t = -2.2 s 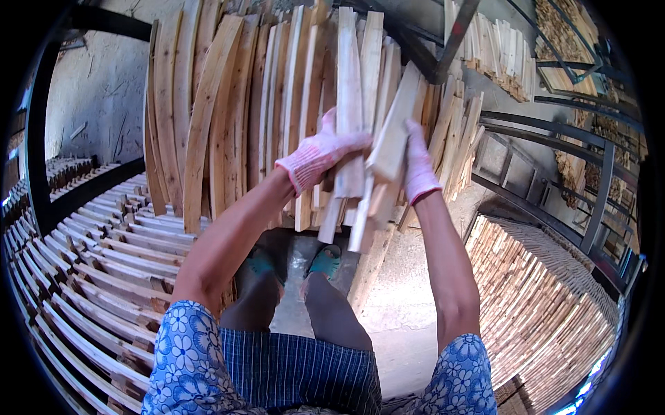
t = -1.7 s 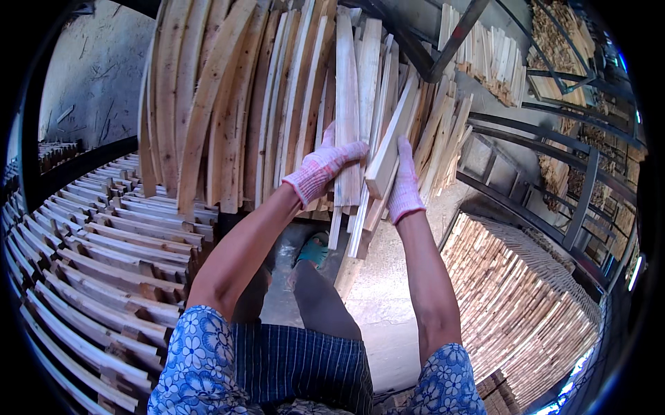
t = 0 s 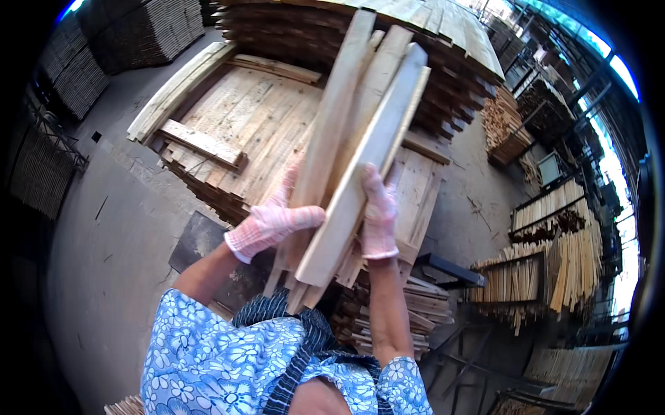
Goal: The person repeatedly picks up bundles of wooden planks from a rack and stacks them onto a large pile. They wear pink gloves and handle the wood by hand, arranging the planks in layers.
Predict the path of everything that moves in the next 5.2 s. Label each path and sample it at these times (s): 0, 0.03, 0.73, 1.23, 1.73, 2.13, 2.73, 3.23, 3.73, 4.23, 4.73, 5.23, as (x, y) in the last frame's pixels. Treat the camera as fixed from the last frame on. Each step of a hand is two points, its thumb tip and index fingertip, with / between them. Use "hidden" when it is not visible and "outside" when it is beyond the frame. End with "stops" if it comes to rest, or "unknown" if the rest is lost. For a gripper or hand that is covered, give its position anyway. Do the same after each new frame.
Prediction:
bundle of wooden planks: (351, 156) (334, 151) (288, 161) (409, 202) (410, 201) (411, 215) (384, 201) (378, 201) hidden hidden hidden hidden
small bunch of wooden planks: hidden hidden (224, 113) (218, 108) (218, 108) (218, 108) (218, 108) (226, 109) (220, 123) (262, 132) (307, 141) (305, 143)
left hand: (328, 218)/(307, 159) (312, 208)/(293, 154) (229, 131)/(214, 113) (259, 162)/(264, 124) (406, 196)/(395, 167) (371, 203)/(372, 168) (336, 186)/(339, 162) (205, 116)/(196, 101) (215, 106)/(215, 106) (255, 122)/(251, 114) (293, 162)/(298, 127) (297, 165)/(284, 147)
right hand: (369, 169)/(382, 150) (353, 159)/(366, 143) (292, 138)/(311, 132) (400, 190)/(436, 182) (407, 196)/(429, 186) (406, 209)/(430, 189) (375, 187)/(400, 168) (378, 182)/(401, 177) (249, 110)/(271, 114) (259, 124)/(294, 126) (400, 202)/(424, 196) (382, 188)/(413, 175)

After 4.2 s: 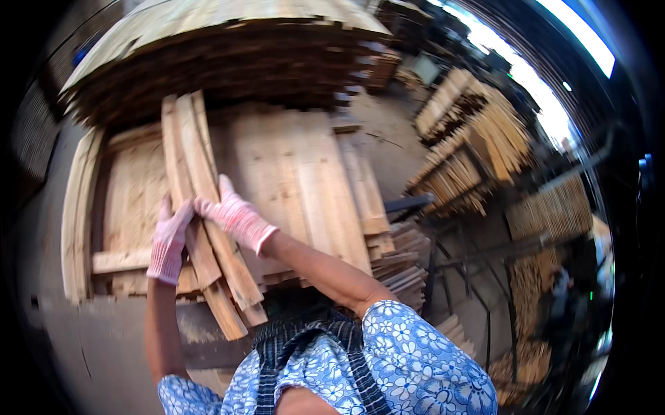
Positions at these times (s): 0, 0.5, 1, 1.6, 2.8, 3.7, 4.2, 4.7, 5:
small bunch of wooden planks: (203, 207) (243, 187) (241, 190) (303, 209) (387, 196) (365, 194) (409, 197) (400, 178) (380, 174)
left hand: (185, 200)/(170, 192) (238, 213)/(222, 177) (244, 214)/(219, 203) (297, 205)/(273, 185) (377, 218)/(362, 196) (344, 290)/(355, 256) (380, 238)/(386, 220) (387, 232)/(383, 227) (384, 228)/(380, 223)
right hand: (197, 202)/(222, 180) (351, 189)/(363, 170) (326, 185)/(343, 158) (300, 191)/(315, 172) (376, 176)/(381, 156) (357, 174)/(357, 156) (379, 259)/(392, 240) (375, 240)/(388, 231) (370, 249)/(374, 241)

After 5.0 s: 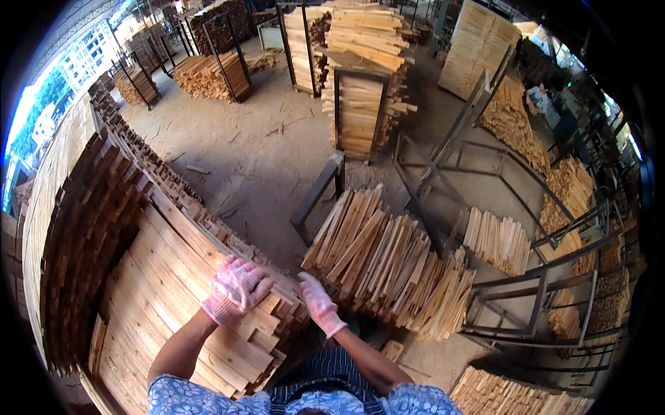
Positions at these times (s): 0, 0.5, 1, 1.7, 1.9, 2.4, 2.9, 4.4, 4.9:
small bunch of wooden planks: (213, 244) (228, 254) hidden hidden hidden hidden hidden hidden hidden
bundle of wooden planks: hidden hidden (393, 256) (386, 262) (386, 260) (389, 288) (381, 295) (173, 331) (126, 410)
left hand: (267, 286)/(263, 280) (251, 276)/(252, 265) (368, 277)/(364, 275) (382, 292)/(363, 283) (382, 290)/(363, 282) (374, 312)/(363, 314) (383, 311)/(360, 311) (200, 359)/(180, 335) outside/(128, 406)
right hand: (295, 291)/(296, 276) (289, 304)/(286, 289) (365, 325)/(366, 326) (381, 283)/(396, 287) (380, 281)/(394, 284) (391, 309)/(384, 309) (382, 311)/(385, 307) (201, 343)/(200, 285) (133, 414)/(130, 381)

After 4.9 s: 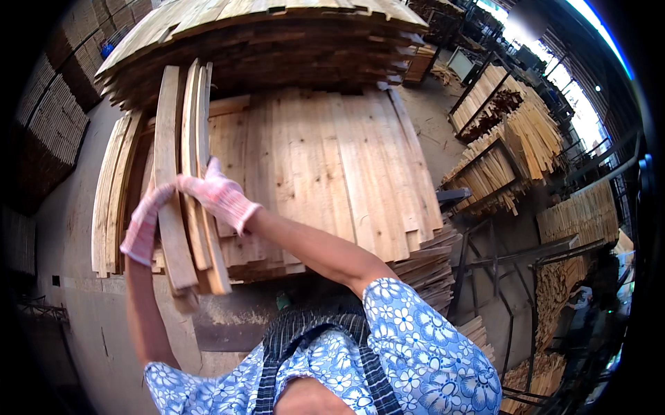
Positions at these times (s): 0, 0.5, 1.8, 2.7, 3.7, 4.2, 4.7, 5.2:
bundle of wooden planks: (187, 176) (164, 185) (178, 183) stops
thick wooden slat: hidden hidden (287, 179) (326, 144) (329, 106) (322, 104) (334, 102) (334, 102)
pair of narrow wooden slats: hidden hidden (143, 184) (199, 173) (229, 181) (259, 322) (337, 272) (340, 264)
left hand: (169, 191)/(168, 178) (138, 189)/(145, 184) (140, 209)/(128, 180) (208, 216)/(186, 185) (250, 179)/(212, 164) (253, 320)/(261, 310) (332, 258)/(337, 255) (340, 252)/(346, 248)
right hand: (182, 188)/(212, 163) (177, 181)/(204, 159) (259, 175)/(268, 138) (355, 170)/(337, 146) (353, 109)/(328, 103) (354, 106)/(329, 103) (376, 161)/(366, 145) (382, 153)/(380, 136)

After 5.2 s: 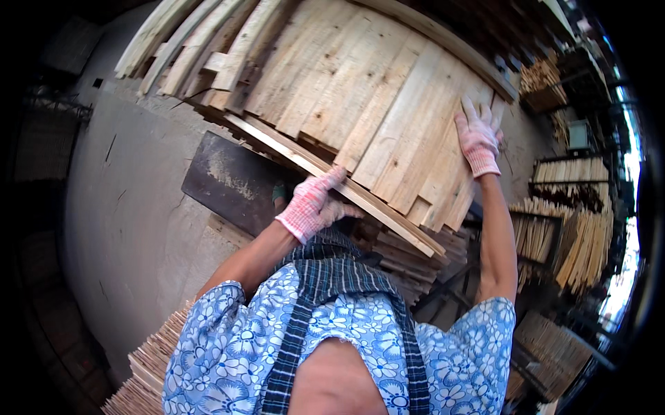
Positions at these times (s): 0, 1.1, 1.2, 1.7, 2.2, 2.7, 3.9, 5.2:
bundle of wooden planks: (208, 44) (208, 44) (218, 21) (235, 23) (212, 29) (225, 23) hidden hidden
pair of narrow wooden slats: (335, 182) (337, 106) (340, 105) (383, 137) stops
bundle of wooden planks: hidden hidden hidden hidden hidden hidden (438, 250) (421, 240)
narrow wooden plank: hidden (254, 18) (254, 18) (270, 20) (283, 13) (291, 23) (392, 287) hidden
left hand: (341, 168)/(352, 172) (231, 52)/(225, 37) (196, 32)/(190, 16) (207, 30)/(211, 4) (174, 12)/(172, 19) (179, 16)/(180, 16) (369, 293)/(377, 293) (407, 222)/(398, 210)
right hand: (456, 115)/(465, 99) (404, 168)/(387, 140) (402, 169)/(387, 141) (238, 14)/outside (212, 4)/outside (288, 13)/outside (400, 288)/(402, 285) (410, 247)/(402, 256)

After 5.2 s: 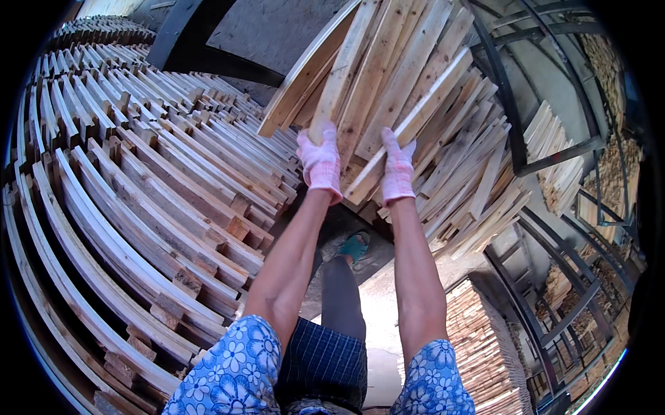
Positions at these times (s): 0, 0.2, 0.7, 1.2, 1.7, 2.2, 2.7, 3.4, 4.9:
bundle of wooden planks: (384, 83) (401, 89) (406, 104) (398, 170) (473, 222) hidden hidden (88, 320) (62, 364)
single wooden plank: hidden hidden hidden hidden hidden hidden hidden (94, 401) (115, 400)
left hand: (328, 125)/(305, 132) (359, 143)/(331, 144) (395, 143)/(364, 132) (391, 217)/(354, 181) (449, 300)/(405, 234) unknown
right hand: (386, 129)/(408, 134) (411, 139)/(429, 135) (427, 153)/(410, 145) (422, 213)/(395, 204) (457, 290)/(449, 269) unknown

